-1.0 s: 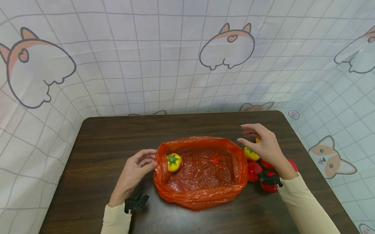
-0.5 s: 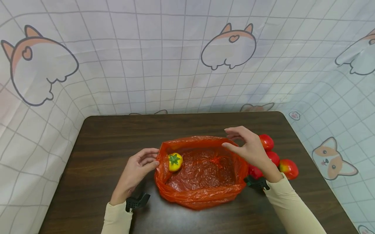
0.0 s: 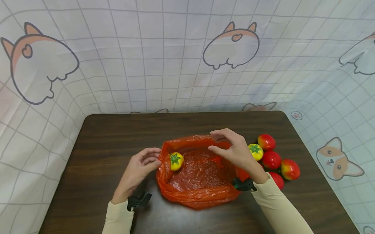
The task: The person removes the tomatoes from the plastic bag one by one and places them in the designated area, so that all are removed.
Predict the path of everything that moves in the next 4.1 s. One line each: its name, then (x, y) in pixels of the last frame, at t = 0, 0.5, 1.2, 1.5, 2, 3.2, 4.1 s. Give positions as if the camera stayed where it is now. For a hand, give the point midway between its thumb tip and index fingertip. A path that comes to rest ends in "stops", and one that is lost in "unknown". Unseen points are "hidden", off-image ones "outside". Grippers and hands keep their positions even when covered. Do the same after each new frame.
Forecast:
yellow tomato with green stem: (176, 161) (176, 161) (176, 161) (176, 161) (175, 160) (176, 161) (185, 158)
right hand: (209, 141) (191, 147) (178, 156) (177, 156) (175, 159) (175, 160) (187, 157)

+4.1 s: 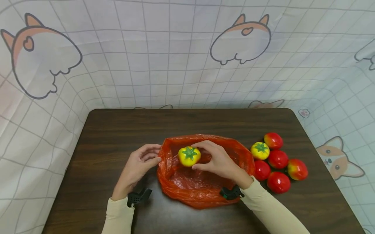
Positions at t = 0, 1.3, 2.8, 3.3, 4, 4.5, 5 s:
yellow tomato with green stem: (189, 156) (218, 142) (271, 131) (286, 136) (296, 145) (295, 147) hidden
right hand: (191, 156) (219, 144) (271, 133) (285, 137) (293, 146) (292, 147) unknown

